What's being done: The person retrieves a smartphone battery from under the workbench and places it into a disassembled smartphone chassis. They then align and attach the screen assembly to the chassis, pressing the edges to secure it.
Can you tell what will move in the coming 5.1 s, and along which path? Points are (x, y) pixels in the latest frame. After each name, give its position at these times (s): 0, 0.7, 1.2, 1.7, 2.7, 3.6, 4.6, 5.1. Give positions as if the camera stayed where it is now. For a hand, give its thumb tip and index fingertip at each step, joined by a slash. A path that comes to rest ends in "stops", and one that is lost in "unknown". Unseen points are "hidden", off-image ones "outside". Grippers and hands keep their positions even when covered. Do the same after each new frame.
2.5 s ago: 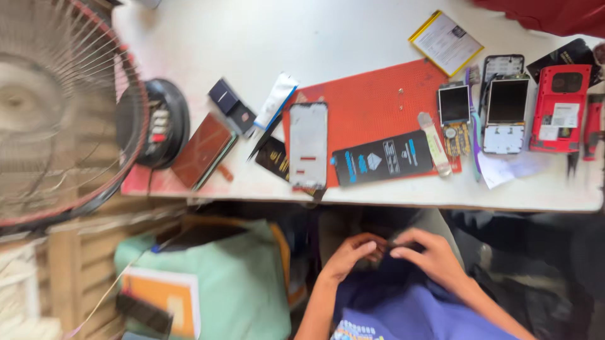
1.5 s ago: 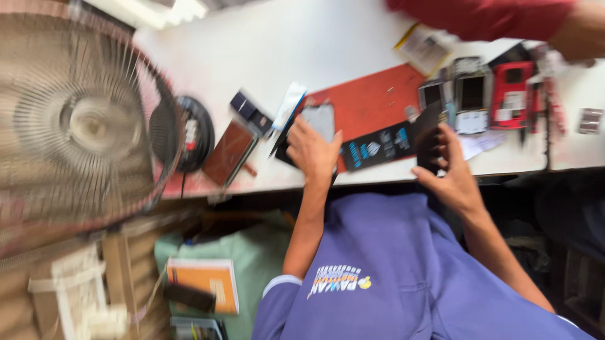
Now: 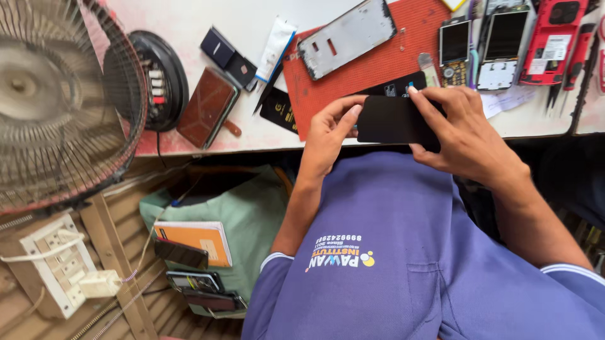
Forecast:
clear glass screen protector: (402, 119) (373, 193) (373, 167) (376, 178) (382, 216) (382, 168) (286, 150) (278, 148)
black backing sheet with gold Z+ print: (402, 119) (373, 193) (373, 167) (376, 178) (393, 171) hidden hidden hidden
left hand: (358, 108)/(366, 99) (339, 195)/(338, 191) (333, 174)/(339, 166) (337, 184)/(345, 179) (388, 157)/(392, 156) (352, 130)/(353, 135) (283, 173)/(260, 140) (278, 172)/(253, 140)
right hand: (415, 149)/(411, 91) (392, 215)/(357, 177) (389, 189)/(364, 152) (389, 196)/(372, 162) (380, 216)/(397, 199) (397, 187)/(387, 151) (346, 113)/(341, 104) (342, 115)/(349, 107)

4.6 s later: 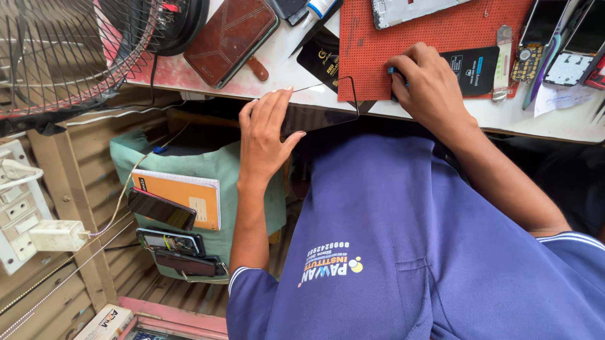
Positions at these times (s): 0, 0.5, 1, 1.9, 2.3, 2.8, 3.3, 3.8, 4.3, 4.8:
clear glass screen protector: (315, 108) (306, 103) (306, 100) (308, 100) (322, 93) (341, 86) (354, 83) (363, 81) (368, 77) (358, 81)
plastic film with blue HD+ print: (457, 72) (457, 72) (457, 72) (457, 72) (457, 72) (465, 70) (439, 75) (436, 74) (444, 67) (444, 69)
left hand: (303, 135)/(289, 88) (297, 133)/(280, 86) (296, 131)/(281, 84) (298, 129)/(286, 83) (310, 122)/(304, 73) (328, 114)/(328, 63) (335, 109)/(340, 57) (344, 110)/(352, 53) (350, 108)/(356, 51) (339, 111)/(345, 54)
right hand: (393, 77)/(391, 65) (386, 79)/(398, 71) (388, 77)/(394, 70) (394, 77)/(403, 74) (396, 77)/(404, 78) (398, 76)/(407, 75) (410, 77)/(416, 75) (428, 67)/(432, 68) (430, 72)/(432, 64) (417, 79)/(426, 62)

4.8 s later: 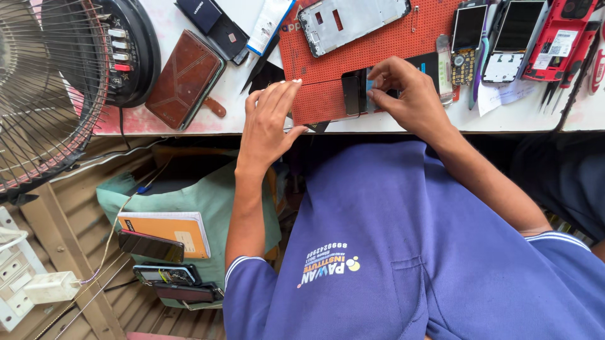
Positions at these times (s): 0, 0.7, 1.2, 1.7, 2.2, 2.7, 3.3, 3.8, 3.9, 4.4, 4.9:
clear glass screen protector: (316, 102) (322, 99) (318, 100) (321, 98) (319, 100) (322, 97) (334, 94) (342, 92) (345, 90) (352, 85) (359, 82)
plastic film with blue HD+ print: (382, 88) (385, 86) (385, 88) (387, 84) (395, 82) (395, 81) (408, 77) (415, 75) (417, 74) (428, 68) (439, 62)
left hand: (304, 131)/(298, 80) (314, 127)/(307, 75) (310, 130)/(303, 80) (312, 129)/(304, 79) (310, 131)/(302, 79) (315, 129)/(303, 76) (328, 125)/(319, 70) (332, 124)/(324, 69) (334, 124)/(327, 69) (342, 123)/(332, 68) (348, 119)/(341, 62)
right hand: (370, 93)/(375, 78) (384, 88)/(390, 87) (379, 90)/(385, 86) (391, 84)/(398, 79) (408, 76)/(414, 73) (407, 75)/(413, 71) (421, 75)/(408, 71) (418, 76)/(429, 61) (420, 72)/(430, 56) (428, 73)/(427, 63) (432, 68)/(432, 51)

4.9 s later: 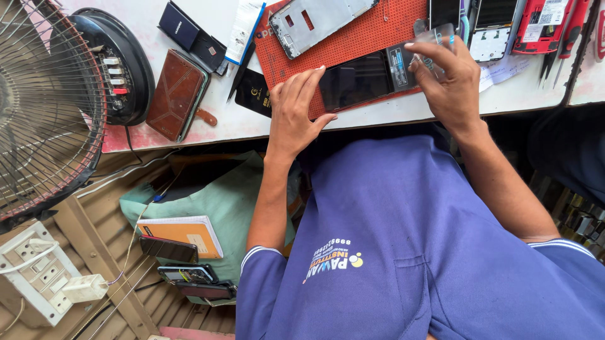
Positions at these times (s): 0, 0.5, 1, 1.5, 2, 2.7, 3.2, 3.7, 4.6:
clear glass screen protector: (343, 84) (352, 78) (357, 75) (362, 72) (367, 70) (372, 68) (375, 68) stops
plastic film with blue HD+ print: (416, 59) (426, 54) (439, 49) (453, 43) (461, 43) (464, 46) (468, 46) (517, 42) hidden
left hand: (337, 120)/(321, 67) (343, 114)/(331, 60) (347, 112)/(336, 56) (351, 109)/(341, 51) (354, 107)/(346, 49) (359, 107)/(351, 47) (361, 106)/(355, 47) (365, 105)/(358, 45) (366, 103)/(358, 45)
right hand: (414, 62)/(411, 47) (432, 58)/(416, 44) (426, 59)/(420, 49) (425, 54)/(434, 45) (447, 52)/(445, 41) (452, 54)/(457, 38) (456, 51)/(464, 38) (514, 51)/(529, 34) unknown

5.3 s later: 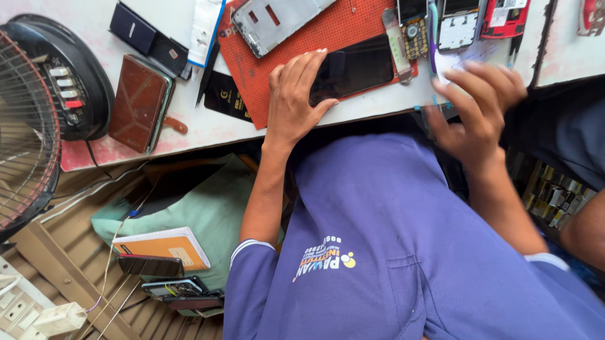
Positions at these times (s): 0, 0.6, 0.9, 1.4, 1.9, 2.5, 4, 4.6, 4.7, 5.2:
left hand: (337, 105)/(323, 51) (341, 105)/(321, 48) (333, 109)/(312, 54) (332, 111)/(306, 55) (332, 111)/(305, 54) (328, 111)/(295, 56) (313, 112)/(294, 64) (306, 110)/(291, 64) stops
right hand: (422, 113)/(436, 78) (377, 90)/(362, 40) (378, 90)/(362, 39) (380, 89)/(361, 38) (380, 90)/(363, 38) (381, 90)/(363, 38) (380, 89)/(365, 39) (378, 92)/(362, 40) (378, 92)/(362, 38) (380, 91)/(365, 35)

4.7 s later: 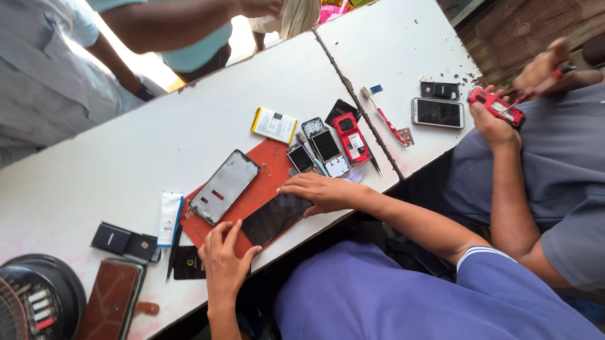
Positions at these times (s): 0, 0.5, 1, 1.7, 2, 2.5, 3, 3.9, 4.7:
left hand: (260, 249)/(238, 221) (258, 249)/(236, 222) (262, 249)/(240, 222) (264, 250)/(241, 222) (265, 250)/(241, 222) (262, 251)/(240, 223) (258, 247)/(236, 220) (262, 247)/(234, 221) (232, 235)/(223, 217)
right hand: (306, 217)/(280, 189) (308, 216)/(282, 187) (310, 215)/(285, 185) (313, 214)/(289, 185) (313, 214)/(292, 184) (314, 212)/(294, 184) (311, 214)/(290, 186) (315, 208)/(297, 183) (315, 205)/(308, 173)

